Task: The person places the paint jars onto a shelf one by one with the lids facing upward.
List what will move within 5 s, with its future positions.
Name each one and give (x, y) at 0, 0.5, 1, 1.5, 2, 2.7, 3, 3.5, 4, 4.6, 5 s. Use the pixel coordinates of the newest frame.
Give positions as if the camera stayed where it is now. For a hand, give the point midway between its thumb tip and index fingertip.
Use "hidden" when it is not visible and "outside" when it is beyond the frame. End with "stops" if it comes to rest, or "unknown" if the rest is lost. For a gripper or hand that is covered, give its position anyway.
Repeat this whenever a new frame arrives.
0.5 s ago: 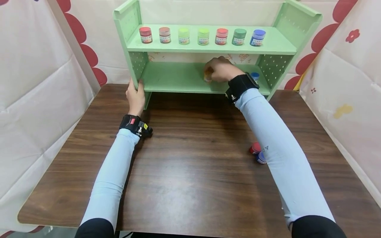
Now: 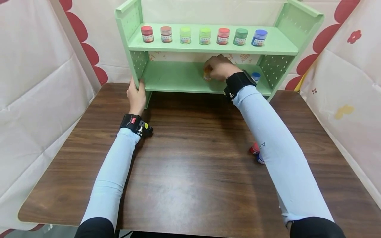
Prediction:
small red paint jar: (254, 149) (254, 149) (254, 149) (254, 149) (254, 149) (254, 149) (257, 148) (257, 148) (253, 142) (252, 128) (252, 128)
right hand: (212, 75) (210, 74) (216, 71) (233, 85) (244, 111) (254, 133) (258, 139) (259, 141) (258, 137) (259, 125) (257, 124)

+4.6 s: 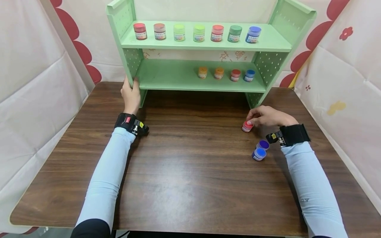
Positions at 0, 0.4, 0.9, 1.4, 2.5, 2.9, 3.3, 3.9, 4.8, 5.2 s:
small red paint jar: (248, 126) (247, 126) (246, 125) (247, 125) (247, 123) (245, 119) (237, 113) (207, 92) (188, 74) (187, 71)
right hand: (255, 122) (252, 122) (251, 126) (251, 124) (252, 120) (250, 116) (241, 111) (212, 89) (192, 74) (190, 73)

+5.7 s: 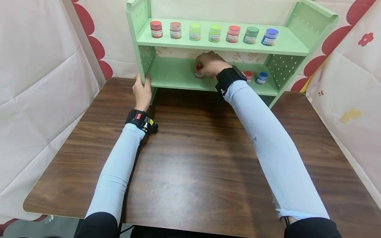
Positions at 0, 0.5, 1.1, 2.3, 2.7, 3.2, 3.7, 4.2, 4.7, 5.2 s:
small purple paint jar: (273, 149) (273, 149) (273, 149) (273, 149) (274, 149) (269, 147) (255, 133) (251, 129) stops
right hand: (203, 71) (204, 71) (228, 94) (263, 137) (274, 143) (271, 141) (261, 129) (255, 127) (255, 126) (253, 125)

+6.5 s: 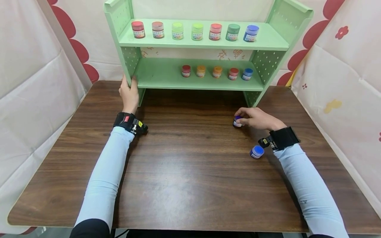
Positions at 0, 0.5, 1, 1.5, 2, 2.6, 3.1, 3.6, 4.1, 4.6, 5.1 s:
small purple paint jar: (238, 122) (236, 120) (234, 113) (195, 90) (173, 80) (171, 73) stops
right hand: (242, 119) (241, 117) (239, 110) (198, 88) (175, 79) (175, 74) (175, 72) (172, 69) (176, 72) (202, 88) (222, 110)

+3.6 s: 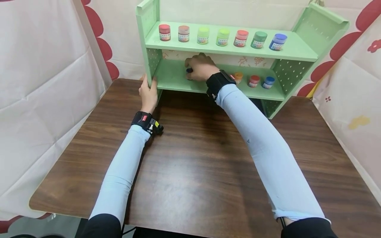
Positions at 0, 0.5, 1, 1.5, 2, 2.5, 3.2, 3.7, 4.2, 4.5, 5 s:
small blue paint jar: (274, 164) (274, 164) (274, 164) (274, 164) (274, 164) (274, 164) (274, 163) (264, 151) (258, 136) stops
right hand: (193, 72) (197, 75) (223, 93) (241, 117) (248, 129) (273, 146) (275, 151) (268, 141) (265, 131) (263, 130) (262, 137)

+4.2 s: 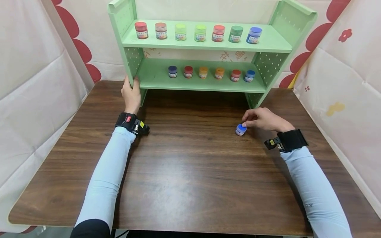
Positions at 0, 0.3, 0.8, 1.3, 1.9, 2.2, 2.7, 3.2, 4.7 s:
small blue paint jar: (241, 130) (241, 129) (240, 129) (240, 127) (235, 127) (224, 123) (191, 93) (168, 79) (157, 72)
right hand: (249, 124) (247, 123) (246, 130) (245, 126) (240, 126) (228, 122) (196, 93) (171, 78) (172, 69)

